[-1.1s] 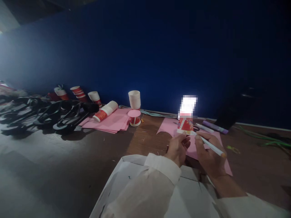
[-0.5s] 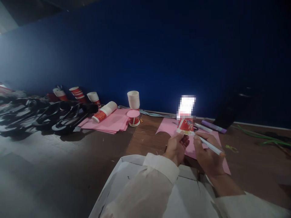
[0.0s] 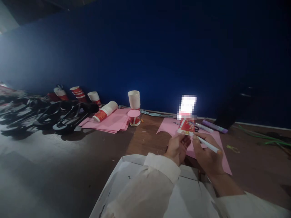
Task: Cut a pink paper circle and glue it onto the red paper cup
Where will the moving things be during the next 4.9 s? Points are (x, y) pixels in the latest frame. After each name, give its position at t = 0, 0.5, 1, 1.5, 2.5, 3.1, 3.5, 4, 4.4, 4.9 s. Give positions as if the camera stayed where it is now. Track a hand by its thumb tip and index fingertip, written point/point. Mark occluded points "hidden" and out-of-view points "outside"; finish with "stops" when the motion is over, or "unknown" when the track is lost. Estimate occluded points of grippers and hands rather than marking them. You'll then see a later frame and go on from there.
left hand: (185, 131)/(185, 132) (185, 131)/(185, 132) (184, 132)/(185, 132) (184, 132)/(184, 132) (183, 134)/(184, 133) (188, 133)/(188, 133) (189, 133)/(188, 133) (190, 133)/(188, 134) (193, 133)/(191, 134) (193, 134)/(190, 135)

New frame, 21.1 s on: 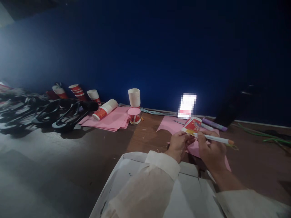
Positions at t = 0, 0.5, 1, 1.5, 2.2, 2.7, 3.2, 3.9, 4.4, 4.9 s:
left hand: (195, 133)/(191, 133) (193, 131)/(191, 133) (190, 130)/(190, 131) (191, 133)/(191, 134) (193, 133)/(191, 135) (189, 133)/(191, 132) (189, 133)/(190, 132) (194, 132)/(191, 135) stops

